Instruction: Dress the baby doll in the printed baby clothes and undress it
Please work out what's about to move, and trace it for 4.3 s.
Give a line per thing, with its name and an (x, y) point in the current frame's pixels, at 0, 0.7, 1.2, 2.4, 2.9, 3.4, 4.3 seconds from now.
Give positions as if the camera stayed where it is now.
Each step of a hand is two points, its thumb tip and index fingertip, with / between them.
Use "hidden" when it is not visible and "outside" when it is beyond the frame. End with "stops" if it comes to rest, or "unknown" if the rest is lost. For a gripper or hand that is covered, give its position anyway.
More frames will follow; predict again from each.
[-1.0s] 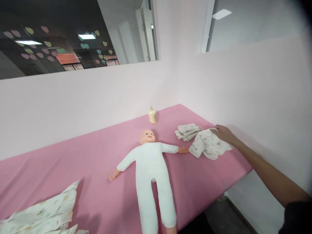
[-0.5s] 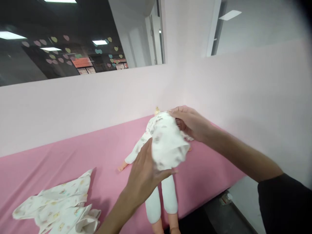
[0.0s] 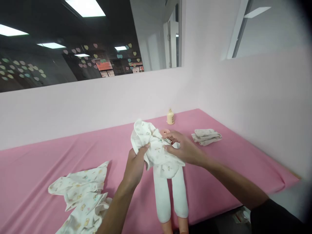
white printed baby shirt: (156, 148) (158, 154) (167, 164) (160, 196) (153, 207) (158, 209) (155, 187)
right hand: (167, 148)/(163, 138) (171, 146)/(167, 150) (168, 104)/(171, 113) (129, 187)/(127, 189) (183, 176)/(181, 180) (185, 171)/(192, 180) (179, 148)/(176, 156)

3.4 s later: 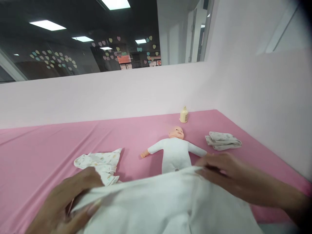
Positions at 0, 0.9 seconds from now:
white printed baby shirt: (168, 205) (162, 181)
right hand: (201, 174)/(206, 184) (190, 148)/(187, 155)

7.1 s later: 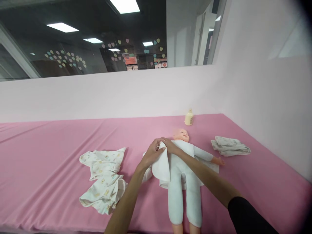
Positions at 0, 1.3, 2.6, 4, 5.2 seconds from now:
white printed baby shirt: (162, 166) (178, 156) (188, 163) (188, 161) (185, 160)
baby doll with white body: (183, 168) (180, 165) (174, 164) (171, 166) (170, 168)
left hand: (166, 148)/(165, 142) (203, 158)/(208, 147) (195, 149)/(195, 146) (204, 150)/(199, 146) (194, 154)/(197, 153)
right hand: (161, 147)/(159, 145) (232, 166)/(233, 169) (214, 161)/(216, 160) (206, 142)/(209, 144) (203, 147)/(206, 149)

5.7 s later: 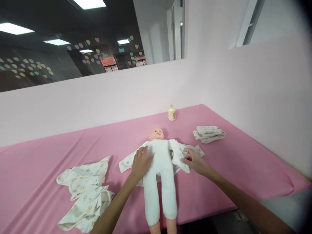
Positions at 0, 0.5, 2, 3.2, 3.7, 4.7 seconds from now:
white printed baby shirt: (168, 158) (165, 161) (161, 157) (160, 156) stops
left hand: (152, 153)/(148, 147) (143, 163)/(143, 163) (144, 141)/(146, 139) (156, 140)/(159, 141) stops
right hand: (182, 159)/(182, 153) (175, 154)/(173, 153) (174, 148)/(177, 148) (160, 139)/(162, 143) (159, 141)/(160, 145) (157, 143)/(152, 146)

